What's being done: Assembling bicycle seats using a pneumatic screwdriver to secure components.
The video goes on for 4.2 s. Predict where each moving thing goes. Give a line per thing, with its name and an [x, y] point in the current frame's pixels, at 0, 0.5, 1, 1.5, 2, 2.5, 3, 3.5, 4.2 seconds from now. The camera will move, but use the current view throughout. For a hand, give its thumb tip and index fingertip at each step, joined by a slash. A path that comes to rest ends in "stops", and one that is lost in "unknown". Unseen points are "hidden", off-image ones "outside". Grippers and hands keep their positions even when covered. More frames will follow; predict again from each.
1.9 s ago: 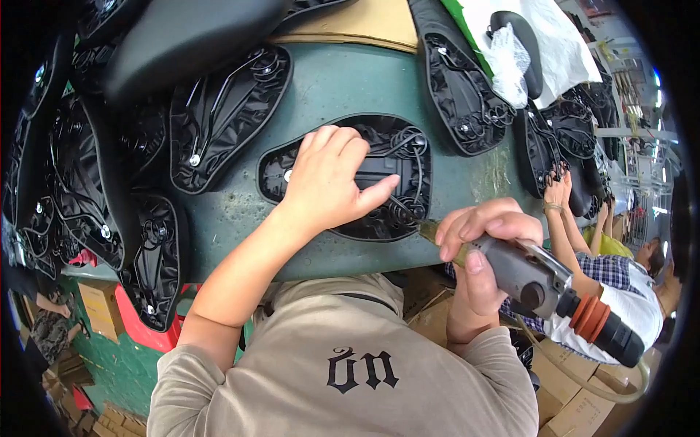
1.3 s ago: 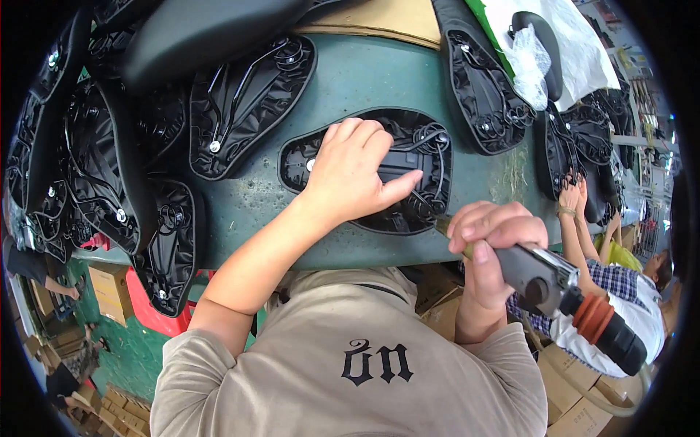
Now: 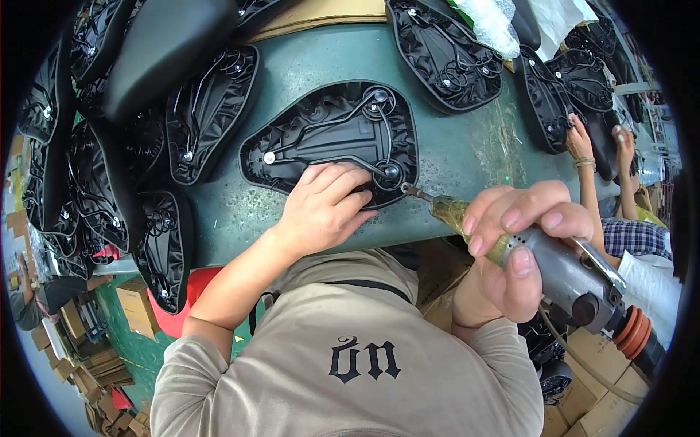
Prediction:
pneumatic screwdriver: [558, 273] [543, 282] [569, 273] [561, 272] [527, 252] [512, 269] [549, 273] [556, 249] [511, 229]
black bicycle seat: [335, 144] [321, 147] [335, 144] [332, 147] [333, 153] [334, 158] [341, 150] [341, 148] [337, 159]
left hand: [365, 216]/[367, 195] [368, 200]/[360, 179] [365, 183]/[357, 179] [367, 180]/[365, 174] [372, 198]/[374, 193] [377, 222]/[387, 203] [373, 193]/[382, 179] [367, 212]/[374, 183] [394, 225]/[389, 185]
right hand: [517, 258]/[559, 218] [518, 266]/[565, 229] [534, 272]/[577, 243] [539, 271]/[575, 233] [494, 241]/[536, 204] [496, 266]/[538, 233] [524, 276]/[563, 236] [536, 252]/[569, 202] [501, 228]/[527, 170]

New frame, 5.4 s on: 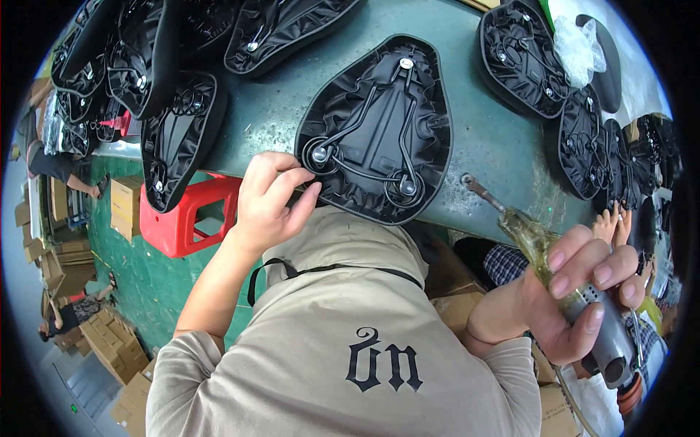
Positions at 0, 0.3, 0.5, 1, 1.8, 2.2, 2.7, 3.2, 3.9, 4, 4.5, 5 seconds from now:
pneumatic screwdriver: [574, 297] [549, 329] [514, 352] [265, 297] [194, 170] [196, 149] [126, 256] [594, 216] [545, 128] [540, 132] [536, 154] [560, 169]
black bicycle seat: [380, 131] [382, 134] [383, 134] [377, 134] [352, 137] [355, 141] [385, 152] [408, 144] [27, 152] hidden hidden hidden
left hand: [312, 185]/[307, 177] [324, 171]/[312, 146] [309, 165]/[307, 154] [309, 164]/[302, 162] [303, 166]/[293, 167] [304, 168]/[293, 168] [320, 168]/[301, 155] [357, 179]/[356, 131] [29, 211]/[27, 208] unknown
right hand: [590, 320]/[633, 289] [550, 353]/[603, 313] [508, 386]/[573, 358] [280, 292]/[242, 216] [202, 155]/[191, 98] [211, 152]/[210, 117] [171, 279]/[63, 173] [558, 168]/[583, 144] [510, 112]/[526, 91] [505, 115]/[522, 93] [498, 133]/[522, 115] [528, 140]/[545, 125]

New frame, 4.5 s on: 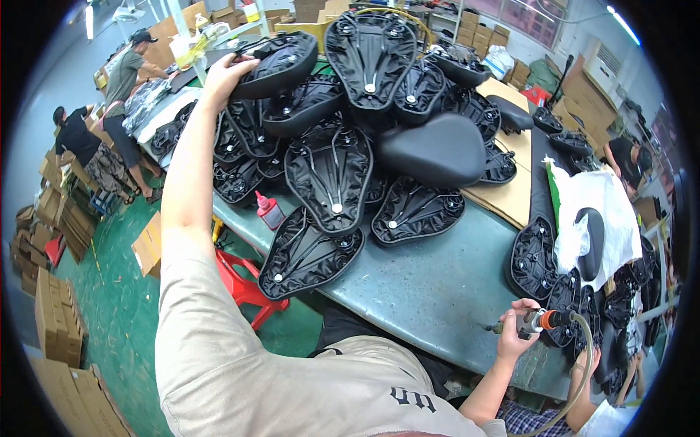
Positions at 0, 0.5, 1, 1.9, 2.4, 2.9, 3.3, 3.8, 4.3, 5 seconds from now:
pneumatic screwdriver: [529, 321] [542, 327] [550, 304] [576, 320] [544, 269] [541, 250] [540, 253] [573, 327] [555, 336] [548, 314]
black bicycle seat: [532, 257] [532, 257] [532, 257] [450, 324] [450, 328] [451, 330] [449, 330] [442, 295] [442, 304] [447, 303]
left hand: [256, 63]/[252, 59] [244, 70]/[223, 57] [398, 276]/[412, 273] [433, 341]/[435, 329] [430, 340]/[430, 330] [431, 340]/[432, 328] [430, 338]/[432, 329] [440, 332]/[435, 315] [468, 294]/[468, 291] [472, 296]/[471, 291]
right hand: [511, 312]/[525, 301] [526, 314]/[537, 305] [535, 302]/[538, 293] [543, 314]/[557, 303] [517, 260]/[528, 251] [515, 247]/[519, 245] [517, 245]/[518, 245] [565, 315]/[576, 294] [531, 319]/[548, 307] [526, 307]/[536, 295]

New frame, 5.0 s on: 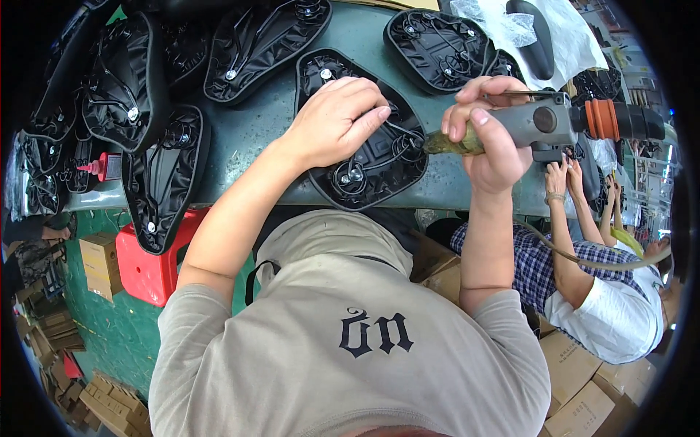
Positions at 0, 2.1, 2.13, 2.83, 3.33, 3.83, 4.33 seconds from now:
pneumatic screwdriver: [525, 125] [453, 146] [451, 144] [445, 125] hidden hidden hidden
black bicycle seat: [361, 133] [330, 119] [330, 119] [330, 119] hidden hidden hidden
left hand: [382, 116]/[381, 110] [344, 140]/[311, 107] [338, 155]/[310, 124] [288, 255]/[280, 255] [239, 309]/[237, 312] [291, 400]/[293, 399] [310, 423]/[312, 420]
right hand: [480, 115]/[492, 93] [446, 126]/[449, 131] [444, 124]/[448, 129] [428, 121]/[451, 120] [186, 323]/[177, 319] outside outside

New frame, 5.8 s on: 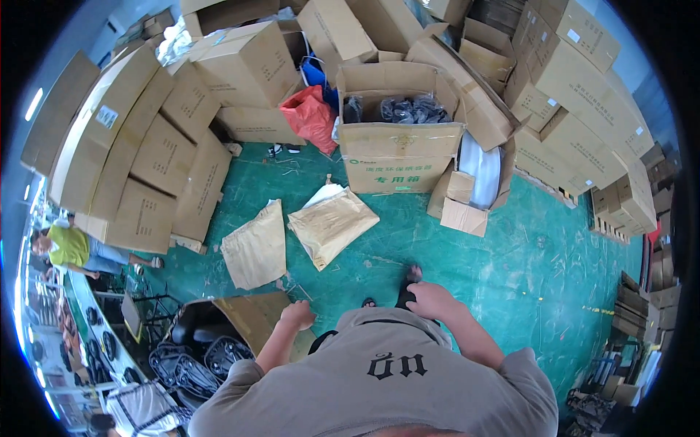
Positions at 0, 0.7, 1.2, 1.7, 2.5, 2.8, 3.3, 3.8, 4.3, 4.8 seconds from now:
open empty cardboard box: [350, 31] [350, 31] [370, 31] [339, 19] [468, 107] [490, 154] [572, 289] [528, 380] [462, 419] [439, 436]
left hand: [313, 316]/[303, 306] [366, 88]/[360, 89] [377, 47]/[365, 51] [320, 2]/[319, 5] [427, 72]/[418, 63] [500, 135]/[498, 121] [602, 271]/[605, 266] [534, 357]/[539, 352] [413, 405]/[415, 400] outside/[407, 433]
right hand: [407, 305]/[409, 291] [442, 171]/[443, 167] [437, 167]/[444, 172] [426, 152]/[432, 156] [399, 268]/[401, 268] [400, 311]/[401, 310] [418, 390]/[415, 392] [372, 428]/[368, 427] outside outside

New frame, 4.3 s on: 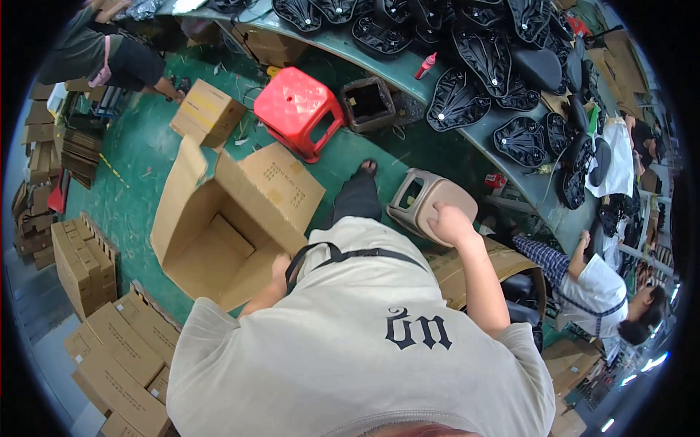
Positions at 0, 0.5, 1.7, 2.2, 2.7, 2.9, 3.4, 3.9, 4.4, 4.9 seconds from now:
pneumatic screwdriver: hidden hidden [547, 166] [547, 166] [542, 166] [540, 166] [544, 183] [548, 174] [562, 168] [564, 174]
black bicycle seat: [521, 141] [521, 141] [521, 141] [521, 141] [528, 146] [524, 143] [385, 186] hidden hidden hidden
black bicycle seat: [556, 133] [556, 133] [556, 133] [556, 133] [556, 133] [556, 133] [556, 133] [556, 133] [553, 135] [535, 137]
open empty cardboard box: [232, 224] [257, 204] [360, 209] [471, 171] [471, 171] [471, 171] [471, 171] [471, 171] hidden hidden
left hand: [290, 258]/[287, 259] [301, 201]/[303, 203] [339, 159]/[336, 165] [417, 132]/[418, 128] [524, 145]/[530, 129] [523, 143]/[527, 126] [375, 190]/[372, 174] [380, 182]/[378, 174] [542, 124]/[556, 123] [547, 144]/[541, 125]
right hand: [431, 223]/[434, 214] [448, 164]/[448, 153] [491, 174]/[485, 163] [541, 163]/[542, 158] [539, 159]/[554, 165] [538, 159]/[556, 166] [544, 182]/[542, 175] [539, 178]/[550, 163] [553, 168]/[563, 163] [556, 170]/[563, 168]

